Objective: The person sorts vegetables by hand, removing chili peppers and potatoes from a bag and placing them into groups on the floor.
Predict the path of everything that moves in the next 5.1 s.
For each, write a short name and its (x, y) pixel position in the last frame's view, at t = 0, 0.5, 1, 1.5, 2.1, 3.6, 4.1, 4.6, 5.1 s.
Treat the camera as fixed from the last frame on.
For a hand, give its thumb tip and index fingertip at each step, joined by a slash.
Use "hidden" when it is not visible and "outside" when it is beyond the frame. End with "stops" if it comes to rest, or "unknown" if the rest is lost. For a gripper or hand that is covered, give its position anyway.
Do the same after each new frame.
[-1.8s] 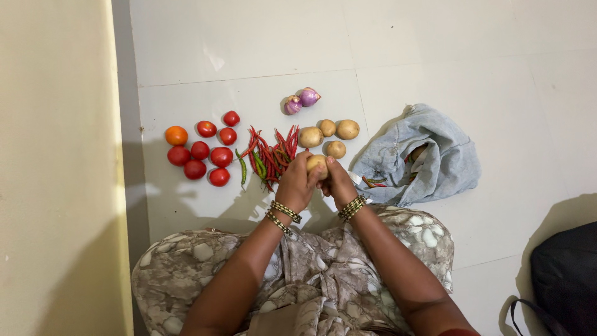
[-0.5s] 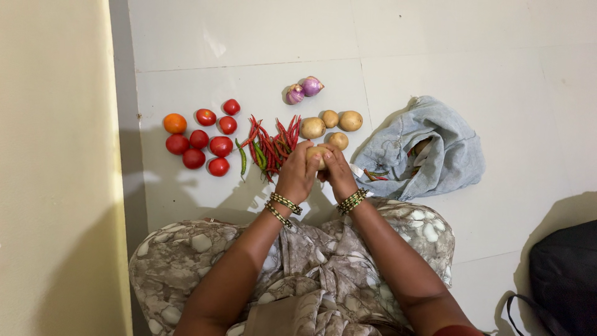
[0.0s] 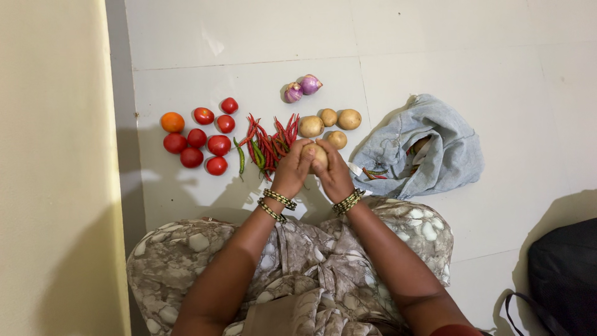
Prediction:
large potato: (315, 157) (322, 162) (313, 164) (313, 156) (316, 159) (311, 160) (318, 164) (313, 164) (303, 160)
left hand: (314, 150)/(312, 142) (330, 167)/(320, 151) (305, 144)/(310, 161) (311, 151)/(308, 141) (316, 156)/(310, 142) (306, 149)/(308, 147) (310, 154)/(313, 150) (306, 149)/(310, 155) (289, 148)/(299, 148)
right hand: (315, 160)/(319, 142) (334, 147)/(321, 164) (306, 170)/(314, 148) (316, 156)/(319, 144) (329, 147)/(318, 150) (310, 166)/(314, 144) (331, 150)/(318, 148) (317, 158)/(315, 147) (319, 161)/(311, 149)

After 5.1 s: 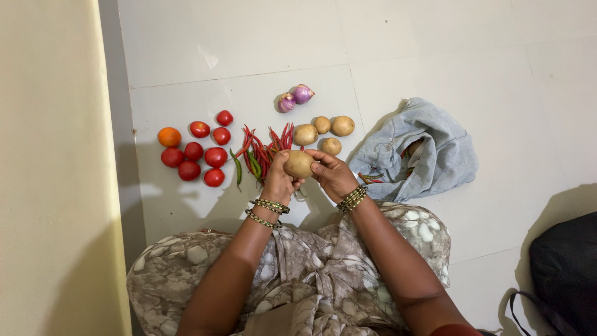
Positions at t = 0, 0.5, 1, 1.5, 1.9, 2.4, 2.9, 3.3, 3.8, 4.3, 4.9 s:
large potato: (298, 164) (309, 163) (313, 163) (307, 166) (317, 169) (308, 166) (307, 166) (305, 172) (306, 180) (319, 179) (315, 160)
left hand: (284, 153)/(294, 153) (302, 162)/(300, 149) (315, 164)/(304, 150) (298, 153)/(303, 161) (325, 179)/(318, 157) (308, 159)/(302, 152) (299, 154)/(304, 161) (311, 172)/(303, 161) (306, 172)/(301, 166) (309, 169)/(313, 168) (312, 160)/(307, 143)
right hand: (314, 165)/(306, 153) (327, 152)/(312, 157) (317, 159)/(311, 152) (301, 172)/(308, 150) (327, 150)/(312, 161) (315, 159)/(309, 153) (305, 168)/(308, 151) (313, 161)/(306, 168) (312, 171)/(307, 169) (316, 190)/(323, 165) (323, 154)/(317, 145)

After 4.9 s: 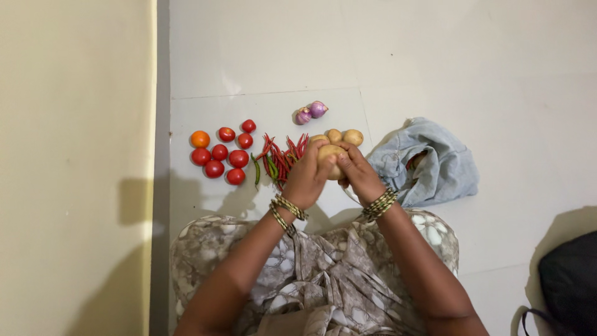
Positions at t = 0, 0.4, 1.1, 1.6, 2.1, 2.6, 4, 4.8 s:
left hand: (331, 159)/(325, 144) (323, 157)/(320, 158) (312, 147)/(317, 155) (335, 164)/(322, 146) (313, 147)/(318, 156) (334, 158)/(330, 143) (340, 171)/(331, 145) (315, 150)/(317, 152)
right hand: (340, 155)/(333, 147) (328, 159)/(327, 150) (319, 162)/(327, 143) (336, 150)/(327, 168) (320, 168)/(326, 145) (350, 147)/(331, 160) (343, 146)/(329, 159) (324, 156)/(325, 145)

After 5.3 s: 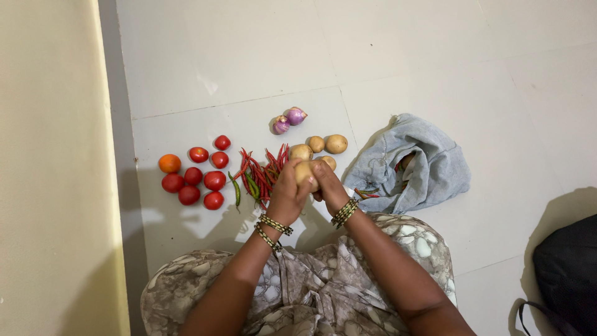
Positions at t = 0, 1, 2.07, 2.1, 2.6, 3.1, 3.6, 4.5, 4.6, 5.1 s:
left hand: (311, 178)/(300, 159) (318, 184)/(309, 166) (296, 166)/(301, 170) (297, 167)/(301, 169) (312, 182)/(306, 163) (319, 185)/(306, 162) (293, 164)/(301, 174) (316, 181)/(304, 162) (309, 175)/(302, 162) (304, 170)/(304, 168)
right hand: (317, 164)/(307, 168) (334, 157)/(317, 167) (299, 184)/(304, 161) (300, 182)/(304, 161) (318, 164)/(309, 167) (320, 164)/(310, 171) (300, 187)/(305, 162) (321, 163)/(309, 168) (317, 165)/(311, 165) (309, 174)/(309, 163)

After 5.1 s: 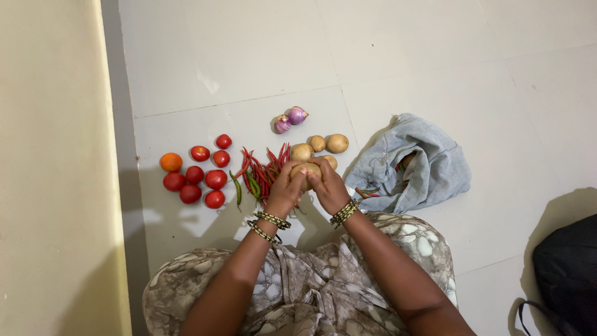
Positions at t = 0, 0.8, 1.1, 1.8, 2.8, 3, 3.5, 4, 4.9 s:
left hand: (305, 169)/(305, 167) (311, 175)/(304, 161) (299, 166)/(302, 172) (323, 188)/(316, 169) (301, 166)/(305, 176) (307, 172)/(305, 165) (317, 186)/(311, 163) (295, 163)/(300, 171) (324, 187)/(316, 163)
right hand: (309, 172)/(309, 162) (317, 167)/(307, 169) (302, 184)/(308, 162) (326, 161)/(312, 171) (306, 176)/(310, 161) (313, 169)/(312, 164) (322, 161)/(313, 169) (299, 183)/(309, 161) (326, 160)/(312, 163)

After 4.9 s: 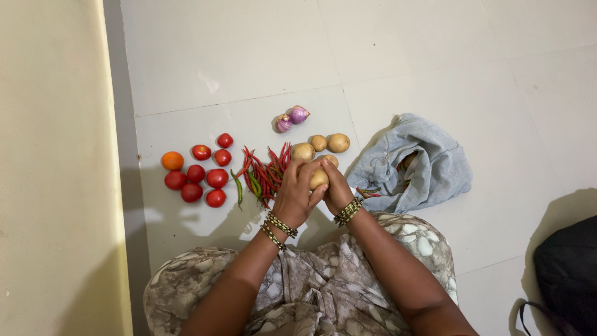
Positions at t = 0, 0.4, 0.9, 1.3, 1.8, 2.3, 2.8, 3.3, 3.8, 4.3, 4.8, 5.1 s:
large potato: (317, 178) (312, 175) (311, 176) (315, 178) (310, 174) (309, 172) (317, 177) (303, 171) (308, 175) (314, 174) (303, 174) (306, 173)
left hand: (325, 186)/(317, 163) (307, 169)/(304, 159) (306, 168)/(307, 164) (324, 190)/(320, 168) (305, 168)/(304, 162) (306, 168)/(308, 164) (324, 187)/(317, 164) (298, 164)/(297, 162) (310, 173)/(306, 162) (318, 182)/(308, 159) (293, 161)/(297, 162) (295, 161)/(302, 162)
right hand: (327, 160)/(313, 163) (315, 171)/(313, 160) (315, 171)/(313, 161) (326, 159)/(312, 166) (313, 168)/(315, 159) (313, 171)/(314, 159) (331, 158)/(313, 166) (301, 180)/(310, 158) (319, 163)/(311, 163) (326, 157)/(312, 168) (295, 191)/(309, 155) (317, 166)/(308, 157)

